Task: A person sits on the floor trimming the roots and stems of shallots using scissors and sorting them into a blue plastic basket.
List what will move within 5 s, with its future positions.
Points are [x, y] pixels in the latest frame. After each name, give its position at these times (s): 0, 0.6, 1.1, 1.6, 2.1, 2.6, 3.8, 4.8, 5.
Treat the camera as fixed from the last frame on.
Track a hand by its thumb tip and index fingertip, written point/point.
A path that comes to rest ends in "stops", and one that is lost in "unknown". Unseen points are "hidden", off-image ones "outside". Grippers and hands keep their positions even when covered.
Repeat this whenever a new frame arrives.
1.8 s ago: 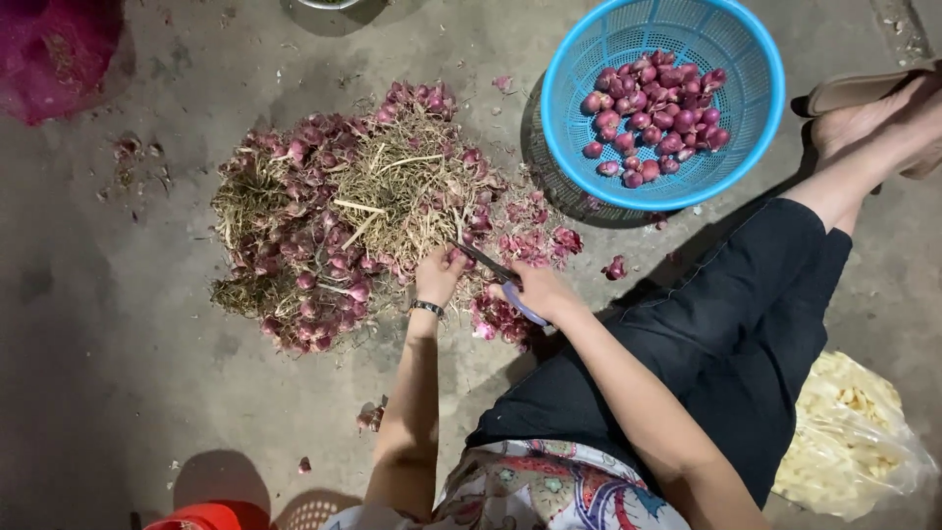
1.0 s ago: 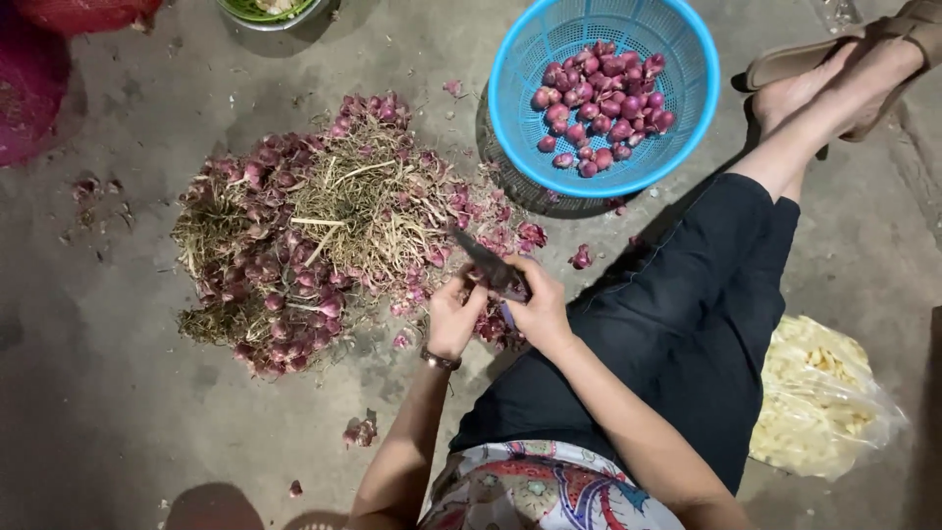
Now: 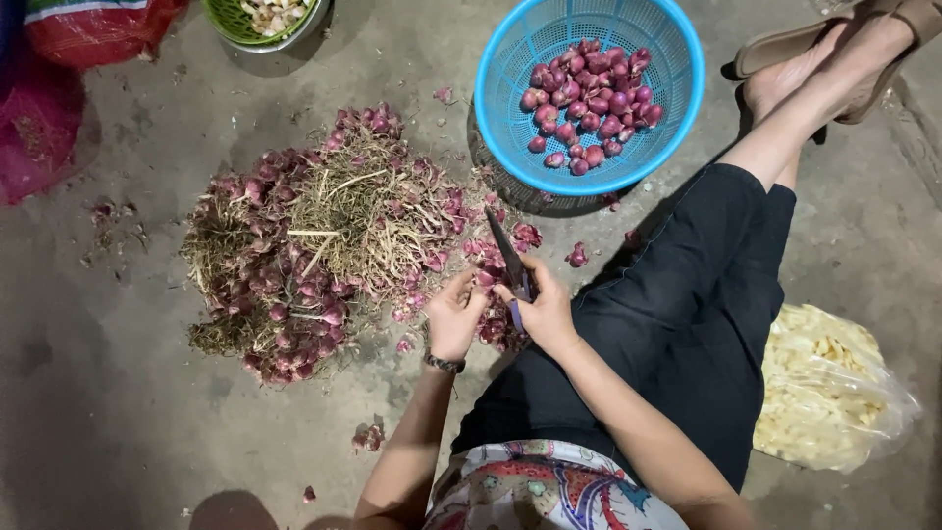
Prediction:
purple-handled scissors: [515, 272] [543, 260] [503, 276] [538, 265] [514, 279] [523, 275] [519, 277] [505, 284] [500, 288]
purple shallot: [484, 284] [498, 272] [483, 286] [494, 274] [493, 294] [495, 302] [456, 276] [441, 265] [426, 256]
left hand: [477, 292]/[477, 274] [488, 293]/[484, 290] [479, 287]/[476, 284] [487, 284]/[483, 285] [486, 306]/[483, 289] [481, 302]/[482, 303] [447, 273]/[452, 265] [450, 272]/[439, 248] [431, 264]/[418, 245]
right hand: [496, 292]/[516, 262] [514, 274]/[532, 257] [498, 293]/[512, 263] [507, 279]/[527, 259] [502, 301]/[508, 266] [501, 300]/[509, 271] [501, 296]/[512, 271] [496, 306]/[512, 277] [500, 312]/[514, 282]

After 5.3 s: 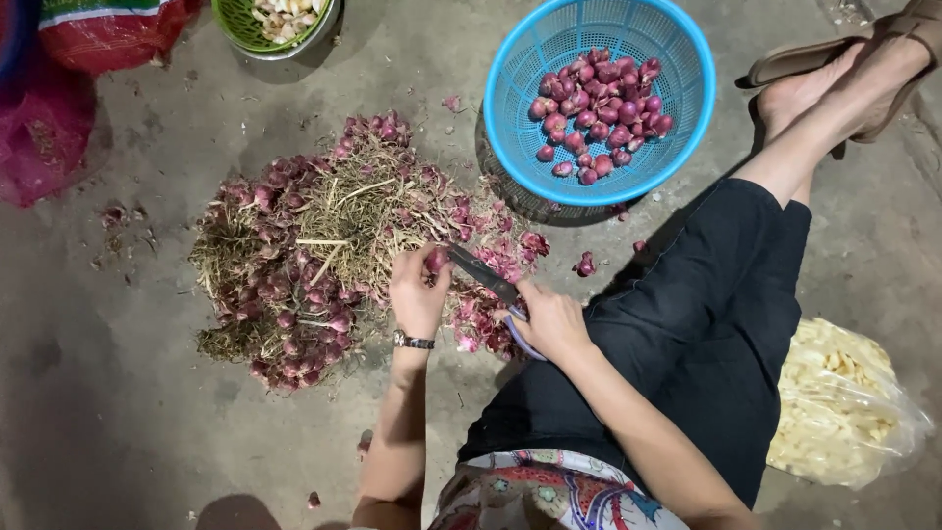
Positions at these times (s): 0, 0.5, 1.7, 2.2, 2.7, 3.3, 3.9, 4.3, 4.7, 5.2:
purple-handled scissors: [502, 290] [541, 268] [563, 245] [487, 297] [478, 276] [491, 279] [539, 256] [528, 266] [528, 257] [492, 287]
purple shallot: [436, 261] [505, 291] hidden hidden hidden hidden hidden hidden hidden hidden
purple shallot: hidden hidden hidden [406, 271] [437, 276] [466, 279] [499, 270] [487, 292] [483, 278] [440, 267]
left hand: [445, 265]/[434, 246] [509, 301]/[513, 268] [470, 222]/[467, 217] [414, 263]/[405, 259] [434, 282]/[428, 261] [481, 284]/[475, 262] [483, 285]/[488, 272] [496, 299]/[501, 276] [476, 274]/[471, 263] [438, 268]/[431, 263]
right hand: [508, 315]/[519, 291] [513, 281]/[527, 272] [543, 253]/[558, 241] [477, 303]/[493, 309] [460, 298]/[473, 280] [484, 297]/[493, 266] [509, 273]/[518, 258] [504, 280]/[512, 268] [507, 292]/[511, 265] [487, 315]/[495, 278]

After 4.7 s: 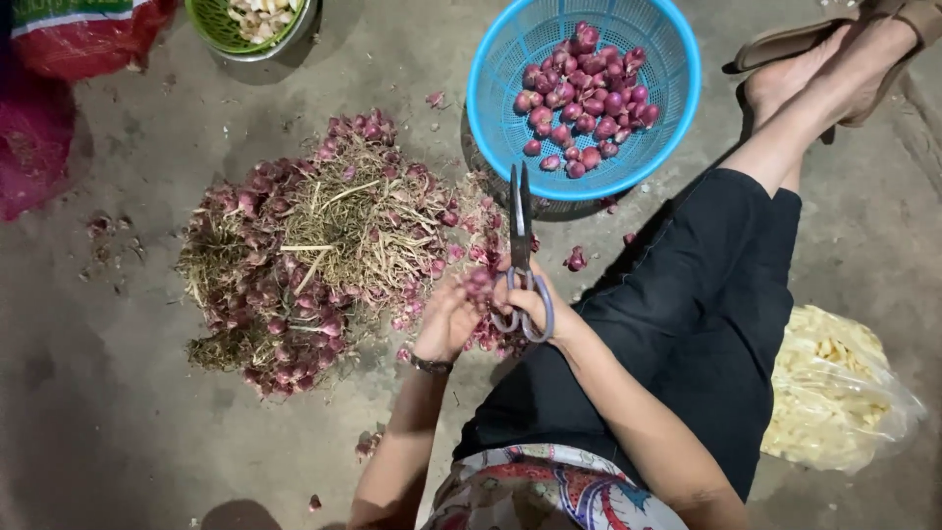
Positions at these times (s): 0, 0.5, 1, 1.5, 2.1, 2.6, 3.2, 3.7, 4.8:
purple-handled scissors: [521, 259] [487, 291] [490, 292] [511, 264] [484, 289] [489, 290] [552, 255] [512, 276] [484, 291]
purple shallot: [477, 283] [433, 272] [439, 265] [479, 290] [399, 269] [432, 268] [546, 195] hidden hidden
purple shallot: hidden hidden hidden hidden hidden hidden hidden [436, 244] [435, 278]
left hand: [470, 279]/[464, 268] [432, 274]/[424, 269] [440, 274]/[431, 267] [482, 298]/[474, 274] [411, 273]/[393, 259] [438, 280]/[431, 258] [487, 225]/[480, 203] [452, 243]/[440, 230] [436, 267]/[425, 266]
right hand: [501, 295]/[504, 268] [483, 320]/[489, 282] [483, 311]/[493, 291] [500, 294]/[502, 261] [487, 313]/[498, 286] [491, 311]/[500, 287] [527, 269]/[542, 251] [495, 285]/[511, 279] [488, 317]/[494, 287]

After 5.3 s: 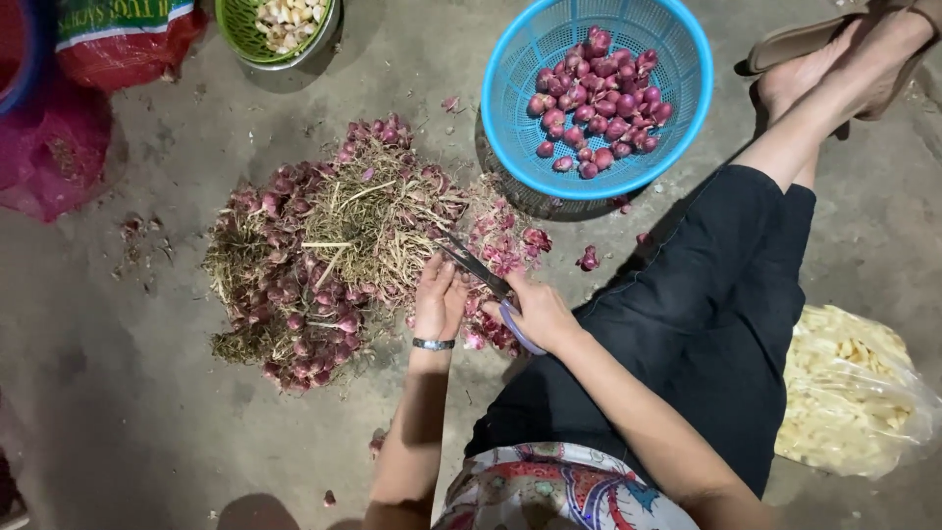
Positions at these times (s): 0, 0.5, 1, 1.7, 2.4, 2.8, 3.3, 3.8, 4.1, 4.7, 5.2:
purple-handled scissors: [496, 286] [499, 293] [531, 257] [524, 263] [560, 248] [515, 276] [468, 295] [477, 297] [517, 285] [545, 297] [508, 314]
purple shallot: [447, 259] [452, 264] [502, 273] [504, 282] hidden hidden hidden hidden hidden hidden hidden
purple shallot: hidden hidden hidden hidden hidden [410, 246] [394, 276] [407, 280] [483, 296] [518, 319] [453, 312]
left hand: [448, 265]/[440, 252] [451, 268]/[445, 258] [503, 296]/[488, 254] [506, 294]/[511, 266] [456, 201]/[451, 201] [428, 243]/[422, 232] [403, 271]/[400, 271] [416, 277]/[409, 264] [472, 297]/[482, 274] [528, 321]/[529, 302] [456, 296]/[451, 291]
right hand: [496, 311]/[506, 291] [499, 311]/[508, 298] [496, 284]/[512, 254] [512, 286]/[517, 256] [539, 259]/[553, 238] [505, 295]/[514, 278] [452, 303]/[480, 309] [467, 311]/[486, 305] [489, 309]/[504, 275] [536, 317]/[536, 287] [509, 342]/[516, 305]

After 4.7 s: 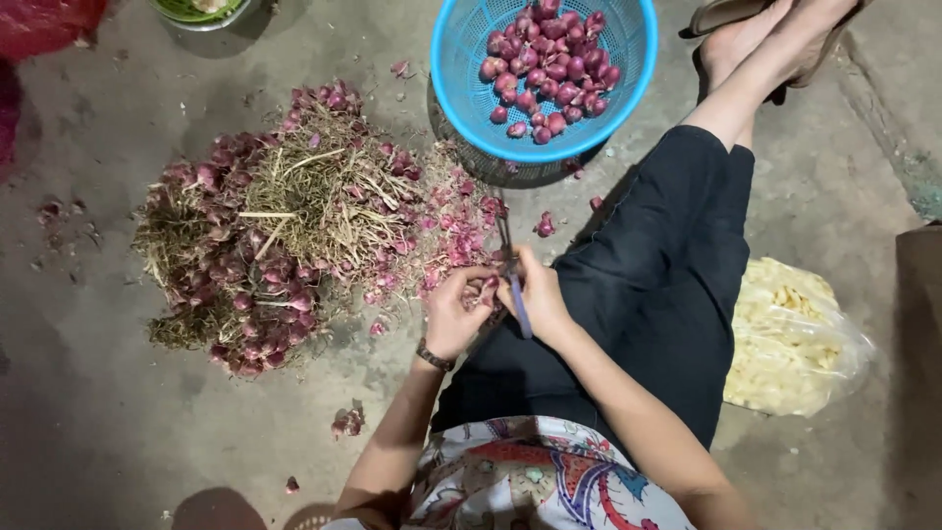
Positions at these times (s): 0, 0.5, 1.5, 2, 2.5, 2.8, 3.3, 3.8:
purple-handled scissors: [511, 265] [474, 284] [474, 274] [472, 298] [475, 278] [480, 275] [482, 276] [501, 277]
purple shallot: [484, 289] [418, 286] [343, 372] [401, 275] [448, 303] [448, 303] [458, 296] [460, 300]
left hand: [495, 291]/[495, 271] [421, 270]/[415, 265] [337, 365]/[351, 351] [396, 283]/[394, 253] [464, 313]/[451, 277] [467, 315]/[452, 279] [461, 311]/[453, 276] [468, 310]/[462, 283]
right hand: [502, 286]/[502, 255] [477, 312]/[482, 275] [471, 302]/[476, 269] [468, 329]/[477, 285] [465, 304]/[464, 270] [464, 309]/[469, 273] [472, 308]/[469, 272] [458, 304]/[471, 262]

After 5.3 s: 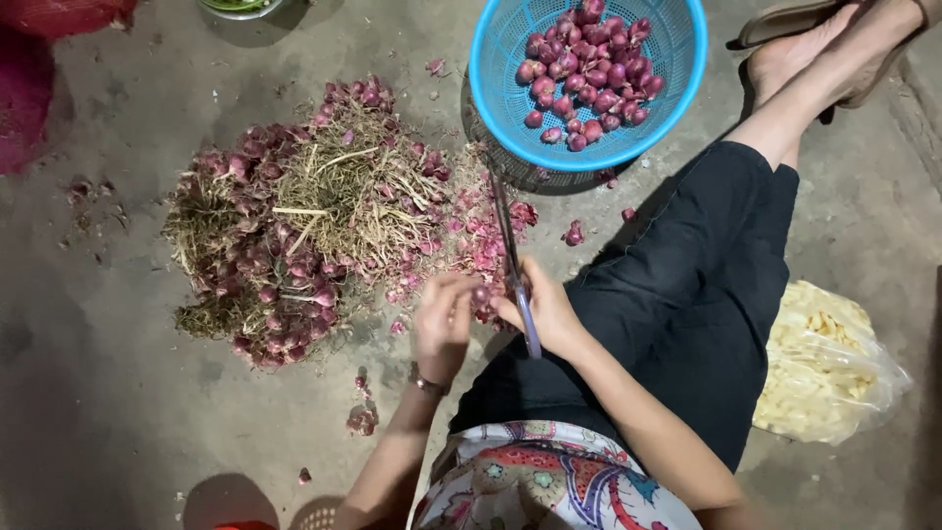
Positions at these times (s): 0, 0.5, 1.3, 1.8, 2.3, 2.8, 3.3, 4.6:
purple-handled scissors: [515, 275] [521, 272] [493, 289] [495, 290] [546, 243] [538, 238] [489, 269] [514, 252]
purple shallot: [483, 297] [490, 296] [429, 286] [431, 274] [505, 164] hidden hidden hidden
purple shallot with dry stem: hidden hidden hidden hidden hidden hidden [394, 246] [431, 263]
left hand: [467, 293]/[479, 284] [475, 293]/[484, 270] [414, 272]/[427, 265] [416, 270]/[426, 271] [472, 178]/[477, 163] [454, 188]/[447, 189] [394, 237]/[388, 241] [434, 277]/[433, 257]
right hand: [491, 307]/[504, 277] [499, 305]/[501, 276] [494, 321]/[499, 274] [496, 317]/[504, 286] [531, 253]/[543, 247] [521, 249]/[539, 250] [478, 278]/[494, 282] [494, 252]/[514, 257]

